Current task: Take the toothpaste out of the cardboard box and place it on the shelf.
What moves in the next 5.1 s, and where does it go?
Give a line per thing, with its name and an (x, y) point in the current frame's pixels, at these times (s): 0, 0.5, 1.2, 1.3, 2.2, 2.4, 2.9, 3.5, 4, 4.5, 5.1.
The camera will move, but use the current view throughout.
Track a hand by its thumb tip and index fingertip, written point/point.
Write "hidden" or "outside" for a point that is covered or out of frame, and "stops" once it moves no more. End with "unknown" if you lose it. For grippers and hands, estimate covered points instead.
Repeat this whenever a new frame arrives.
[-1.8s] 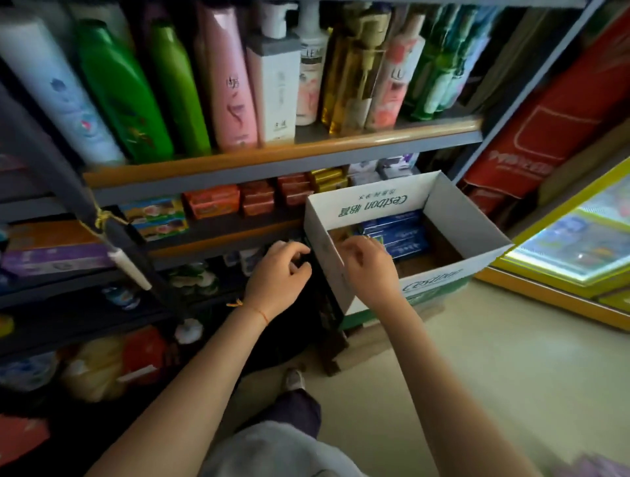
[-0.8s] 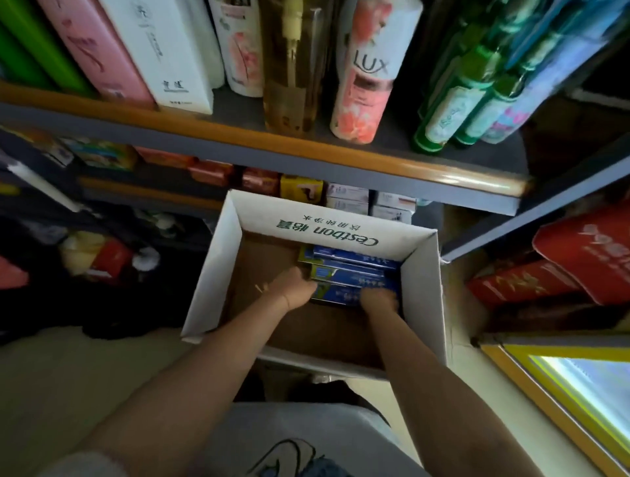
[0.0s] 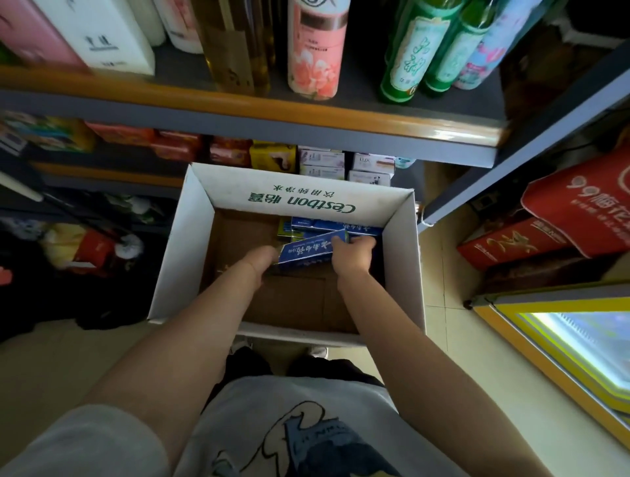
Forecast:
blue and lime-green toothpaste box: (307, 250) (294, 251) (264, 249) (258, 248) (71, 286) outside outside outside outside outside outside
blue and lime-green toothpaste box: (331, 248) (331, 248) (330, 262) (309, 255) (172, 247) outside outside outside outside outside outside
left hand: (280, 260)/(280, 259) (304, 253)/(297, 245) (271, 247)/(266, 238) (267, 239)/(264, 234) (88, 227)/(123, 228) outside outside outside outside outside outside
right hand: (339, 239)/(354, 240) (351, 190)/(341, 200) (325, 266)/(323, 252) (307, 266)/(312, 253) (140, 200)/(149, 204) outside outside outside outside outside outside

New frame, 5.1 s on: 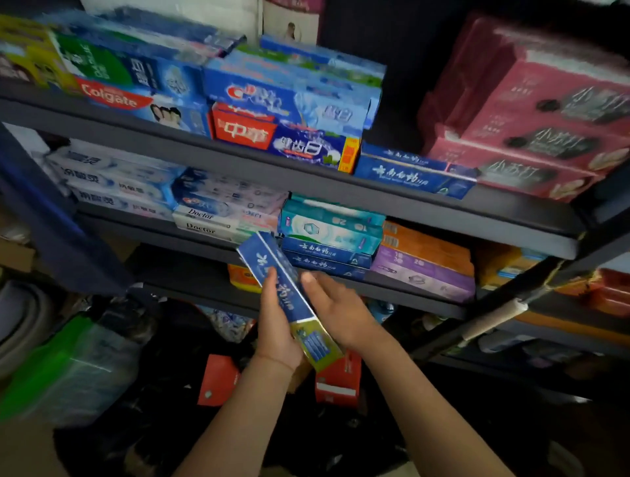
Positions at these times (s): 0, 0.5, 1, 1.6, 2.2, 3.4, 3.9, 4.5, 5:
blue and lime-green toothpaste box: (289, 300) (278, 286) (284, 295) (301, 285) (323, 292) (326, 267) (328, 260) stops
blue and lime-green toothpaste box: (300, 288) (291, 277) (294, 287) (311, 276) (326, 277) (339, 254) (340, 249) (341, 245) hidden
dark blue toothpaste box: (325, 261) (311, 256) (329, 265) (342, 292) (347, 267) (396, 255) (363, 252) (325, 224) (322, 227)
left hand: (279, 268)/(307, 269) (263, 271)/(275, 255) (267, 282)/(280, 271) (280, 270)/(302, 248) (302, 281)/(287, 256) (344, 290)/(332, 245) (348, 270)/(337, 235) (349, 263)/(336, 231) (337, 259)/(329, 243)
right hand: (302, 274)/(295, 287) (318, 263)/(335, 248) (326, 262)/(328, 235) (316, 309)/(326, 281) (327, 304)/(342, 264) (397, 250)/(407, 222) (367, 255)/(377, 227) (333, 222)/(332, 197) (333, 226)/(329, 204)

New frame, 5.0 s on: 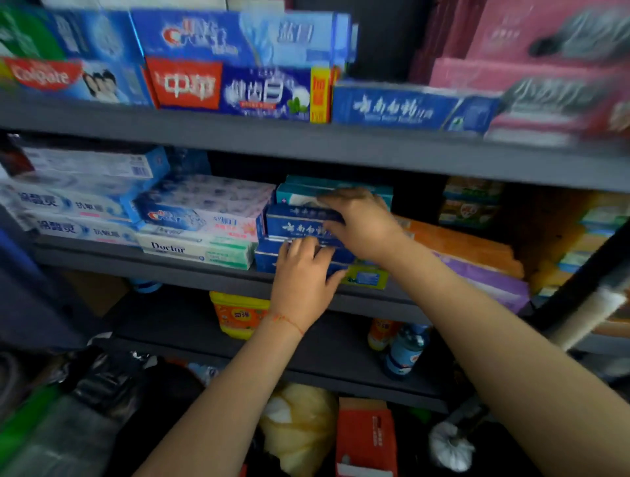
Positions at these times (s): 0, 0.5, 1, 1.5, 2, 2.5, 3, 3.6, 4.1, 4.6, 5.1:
blue and lime-green toothpaste box: (330, 269) (318, 262) stops
left hand: (338, 267)/(326, 249) (375, 236)/(369, 252) outside unknown
right hand: (326, 221)/(319, 197) (425, 270)/(410, 282) unknown

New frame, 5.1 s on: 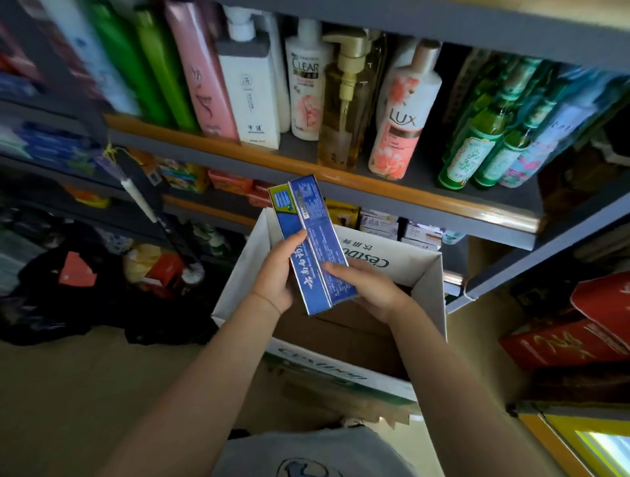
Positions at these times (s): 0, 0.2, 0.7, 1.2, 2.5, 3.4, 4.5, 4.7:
blue and lime-green toothpaste box: (298, 249) (217, 233) outside outside outside outside (21, 181) (17, 178)
blue toothpaste box with silver edges: (323, 239) (234, 222) outside outside outside outside outside outside
left hand: (308, 235)/(320, 232) (226, 215)/(241, 209) outside outside outside outside (25, 166)/(33, 168) (24, 165)/(28, 165)
right hand: (322, 270)/(316, 265) (252, 262)/(254, 240) outside outside outside outside (55, 177)/(62, 159) (57, 180)/(65, 168)

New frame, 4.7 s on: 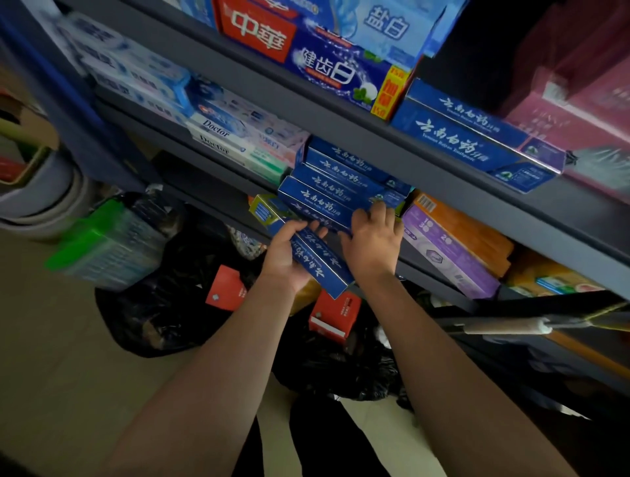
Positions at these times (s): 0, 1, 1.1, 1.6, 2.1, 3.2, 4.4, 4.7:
blue and lime-green toothpaste box: (305, 248) (312, 244) (316, 245) (333, 209) (338, 202) (328, 201) (333, 200) (338, 207)
blue toothpaste box with silver edges: (330, 207) (346, 187) stops
left hand: (312, 224)/(315, 222) (301, 210)/(326, 218) (307, 211)/(331, 221) (327, 221)/(334, 223) (331, 210)/(333, 208) (323, 222)/(329, 221) (335, 225)/(328, 209) (342, 226)/(343, 217)
right hand: (343, 248)/(361, 230) (308, 255)/(316, 250) (306, 264)/(317, 254) (349, 235)/(366, 215) (358, 259)/(357, 242) (344, 224)/(354, 217) (366, 249)/(378, 221) (354, 250)/(357, 236)

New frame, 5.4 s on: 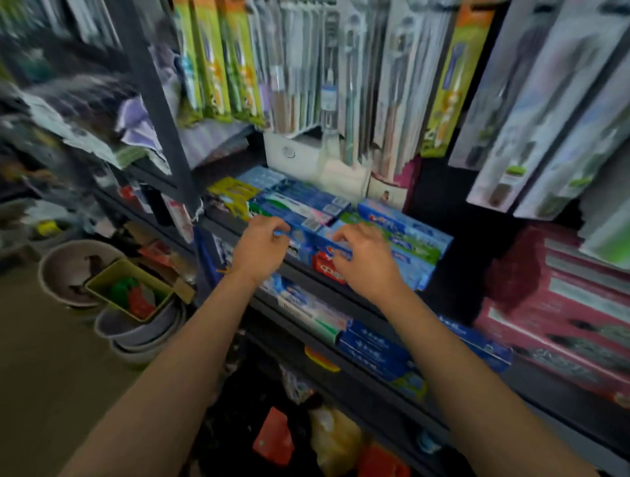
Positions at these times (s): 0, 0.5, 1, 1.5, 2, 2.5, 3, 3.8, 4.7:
green and blue Darlie toothpaste box: (283, 217) (283, 217) (283, 218) (294, 225) (295, 222) (293, 224) (289, 221) (287, 219) (282, 225)
left hand: (283, 235)/(287, 231) (250, 217)/(254, 188) (251, 220)/(254, 183) (281, 251)/(285, 204) (288, 247)/(299, 198) (290, 248)/(298, 199) (298, 248)/(305, 196) (274, 230)/(265, 186) (268, 237)/(254, 200)
right hand: (339, 253)/(339, 243) (264, 216)/(285, 188) (266, 204)/(288, 185) (290, 192)/(320, 193) (296, 183)/(325, 202) (288, 182)/(315, 201) (315, 199)/(328, 193) (289, 237)/(321, 210) (275, 223)/(303, 217)

